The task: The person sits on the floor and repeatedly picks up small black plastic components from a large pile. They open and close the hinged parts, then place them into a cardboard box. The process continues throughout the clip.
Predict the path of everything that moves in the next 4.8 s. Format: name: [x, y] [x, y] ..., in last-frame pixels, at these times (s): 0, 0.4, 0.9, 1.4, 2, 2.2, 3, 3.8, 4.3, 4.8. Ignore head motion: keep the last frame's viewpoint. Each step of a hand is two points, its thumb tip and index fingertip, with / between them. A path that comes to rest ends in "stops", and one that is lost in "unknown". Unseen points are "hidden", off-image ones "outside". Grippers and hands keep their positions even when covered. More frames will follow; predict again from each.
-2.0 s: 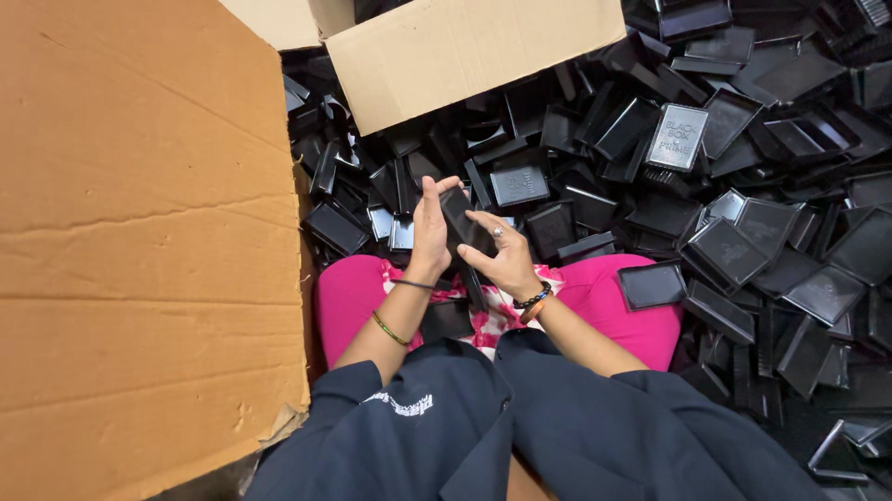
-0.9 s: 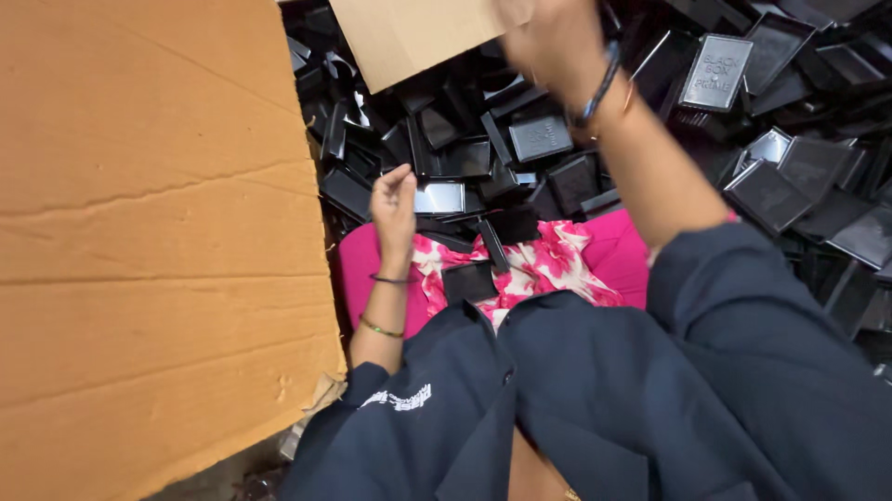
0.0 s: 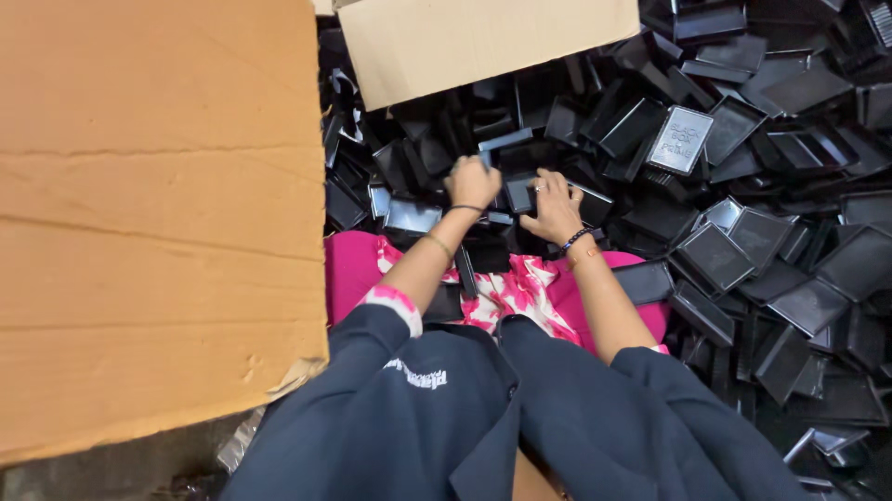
black plastic case half: [481, 164] [470, 174] [448, 183] [438, 212] hidden hidden hidden hidden hidden hidden
black ribbed plastic case half: [527, 193] [505, 181] [460, 177] [448, 210] hidden hidden hidden hidden hidden hidden
black plastic case half: hidden hidden hidden hidden hidden hidden hidden [472, 183] [442, 196] [466, 181]
black ribbed plastic case half: hidden hidden hidden hidden hidden hidden hidden [513, 169] [475, 202] [473, 180]
left hand: [497, 163]/[480, 159] [470, 176]/[463, 172] [428, 168]/[441, 151] [411, 174]/[448, 185] [383, 147]/[394, 129] [404, 176]/[403, 171] [514, 187]/[505, 167] [465, 152]/[460, 152] [421, 153]/[445, 150] [460, 177]/[465, 158]
right hand: [521, 216]/[533, 177] [491, 201]/[522, 175] [454, 191]/[466, 164] [441, 243]/[453, 194] unknown

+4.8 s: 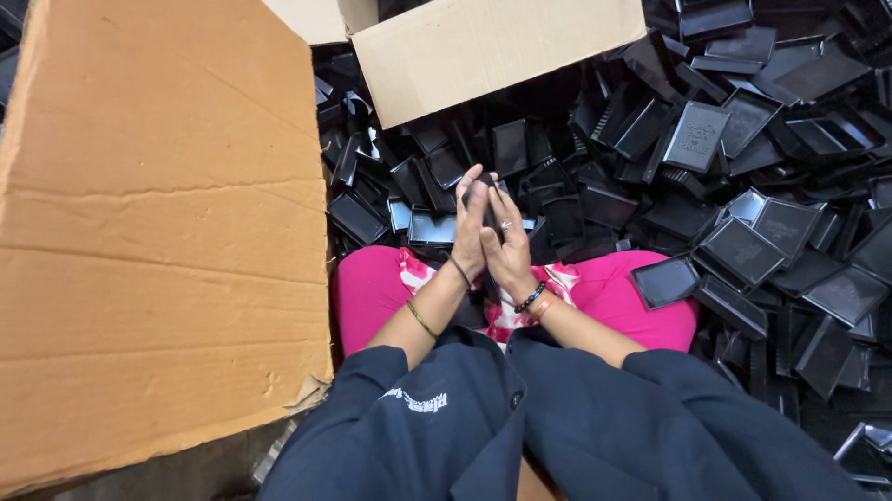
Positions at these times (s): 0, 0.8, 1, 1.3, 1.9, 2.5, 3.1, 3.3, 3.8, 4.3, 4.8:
black plastic case half: [481, 191] [520, 35] hidden hidden hidden hidden hidden hidden hidden hidden hidden
black ribbed plastic case half: [488, 189] [523, 25] hidden hidden hidden hidden hidden hidden hidden hidden hidden
black plastic case half: hidden hidden hidden hidden [464, 228] [440, 233] [466, 261] [475, 255] [463, 223] [463, 222] [468, 231]
black ribbed plastic case half: hidden hidden hidden hidden hidden hidden [494, 174] [481, 208] [479, 228] stops
left hand: [476, 188]/[478, 169] [474, 204]/[464, 188] [473, 224]/[463, 210] [483, 215]/[473, 182] [475, 216]/[466, 205] [428, 204]/[429, 194] [465, 216]/[475, 223] [464, 205]/[481, 215] [433, 194]/[453, 180] [451, 204]/[456, 184] [468, 210]/[462, 180]
right hand: [482, 226]/[492, 187] [538, 84]/[549, 67] unknown

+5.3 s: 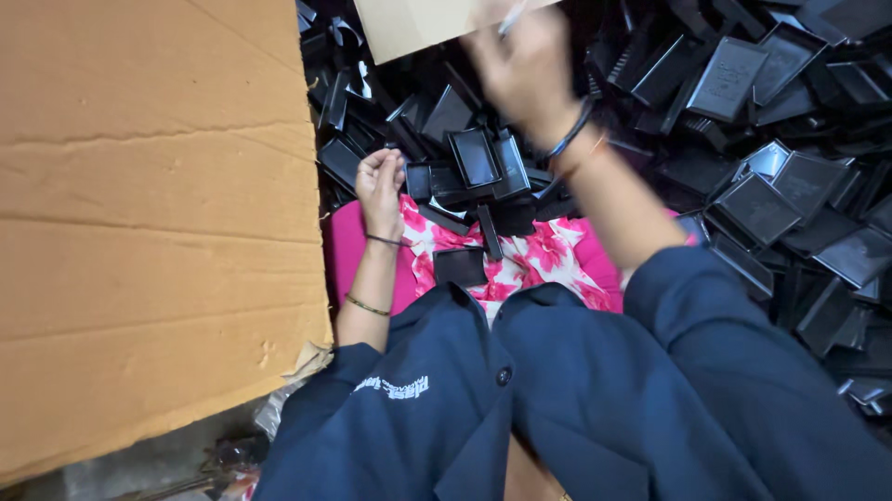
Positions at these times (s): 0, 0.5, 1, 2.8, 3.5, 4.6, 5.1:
black plastic case half: [474, 157] [454, 170] [467, 205] hidden hidden hidden hidden
black plastic case half: hidden hidden [508, 164] [508, 164] [465, 169] [461, 185] [471, 196]
black ribbed plastic case half: hidden hidden hidden hidden hidden [474, 173] [476, 192]
left hand: [391, 151]/[388, 146] [455, 148]/[447, 141] [452, 151]/[474, 160] [390, 142]/[414, 139] [441, 137]/[435, 127] [435, 135]/[467, 133] [432, 141]/[470, 156]

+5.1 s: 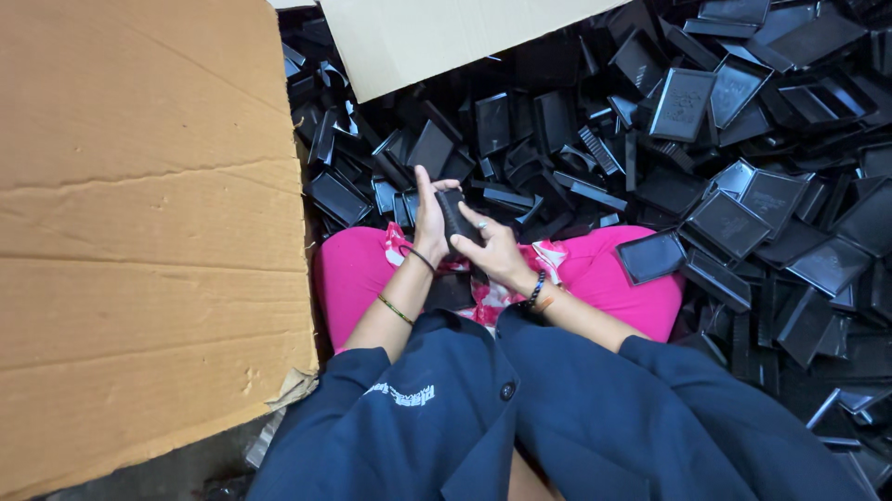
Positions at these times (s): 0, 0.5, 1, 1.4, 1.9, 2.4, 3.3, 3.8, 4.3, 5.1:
black ribbed plastic case half: [598, 150] [598, 150] [598, 150] [598, 150] [591, 135] [597, 131] [565, 180] [510, 166] [475, 200] [461, 214]
black plastic case half: hidden hidden hidden hidden hidden hidden hidden [482, 162] [466, 200] [456, 217]
left hand: [415, 172]/[451, 184] [406, 177]/[423, 185] [389, 178]/[412, 183] [441, 171]/[450, 182] [484, 174]/[482, 160] [475, 164]/[467, 150] [459, 146]/[460, 129] [464, 176]/[469, 155] [433, 154]/[451, 150] [426, 169]/[464, 175]

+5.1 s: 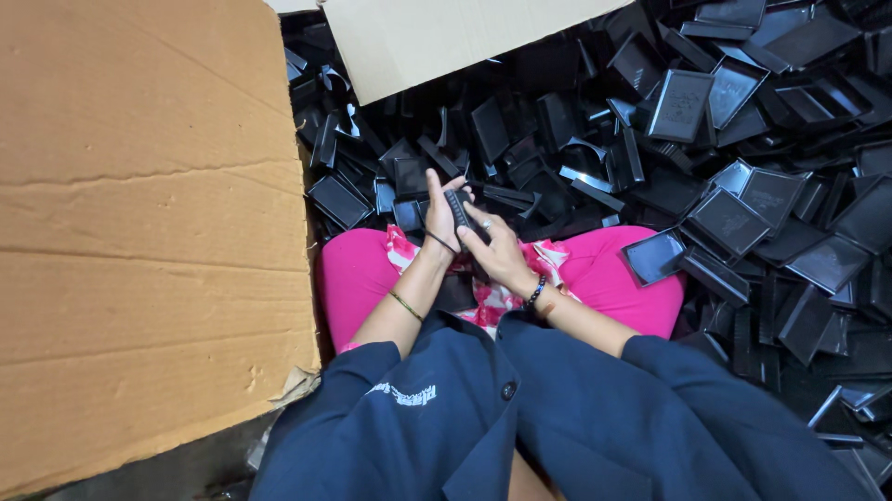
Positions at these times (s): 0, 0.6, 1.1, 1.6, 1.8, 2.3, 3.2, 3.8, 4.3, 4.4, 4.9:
black ribbed plastic case half: hidden hidden hidden hidden hidden hidden [516, 125] [472, 174] [467, 198] [467, 205] [449, 193]
left hand: [427, 170]/[465, 176] [417, 168]/[439, 185] [452, 182]/[440, 177] [515, 215]/[488, 154] [504, 203]/[485, 166] [503, 192]/[500, 185] [446, 162]/[452, 167] [428, 153]/[458, 153] [424, 157]/[463, 167] [421, 157]/[459, 169] [397, 162]/[420, 171]

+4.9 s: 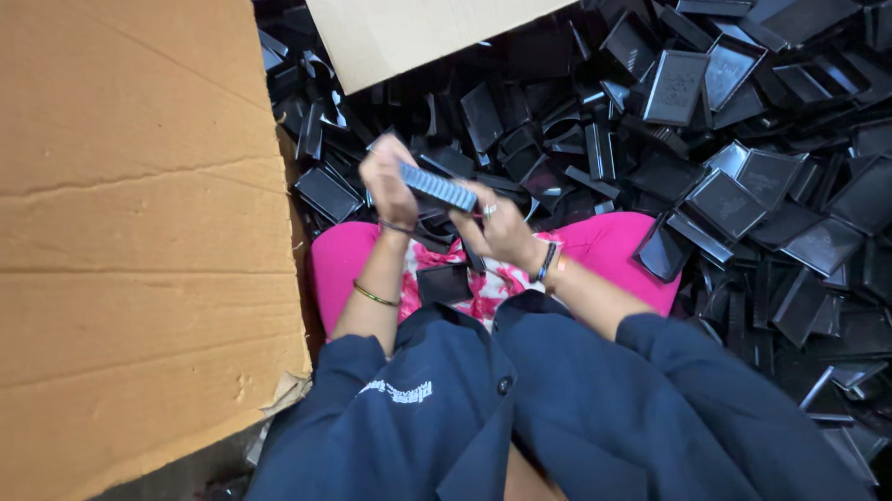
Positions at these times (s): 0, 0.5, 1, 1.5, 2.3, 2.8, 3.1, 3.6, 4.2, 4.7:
black ribbed plastic case half: hidden hidden [478, 142] [581, 147] [562, 162] [557, 161] [557, 163] [510, 167] [605, 158] [514, 173]
black plastic case half: hidden hidden hidden hidden hidden [391, 98] [396, 111] [472, 148] [458, 159] [458, 159]
black plastic case half: hidden hidden hidden hidden hidden hidden hidden hidden [507, 184] [435, 189]
left hand: [384, 156]/[409, 164] [375, 156]/[382, 158] [373, 154]/[363, 142] [358, 90]/[329, 72] [387, 23]/[366, 3] [410, 94]/[381, 67] [386, 116]/[369, 105] [448, 156]/[434, 146] [523, 194]/[501, 152] [398, 151]/[433, 154]
right hand: [453, 211]/[456, 179] [445, 53]/[462, 22] [473, 166]/[487, 125] [565, 165]/[588, 146] [548, 180]/[569, 159] [543, 180]/[567, 155] [542, 184]/[568, 157] [496, 188]/[522, 153] [588, 173]/[611, 154] [504, 201]/[524, 166]

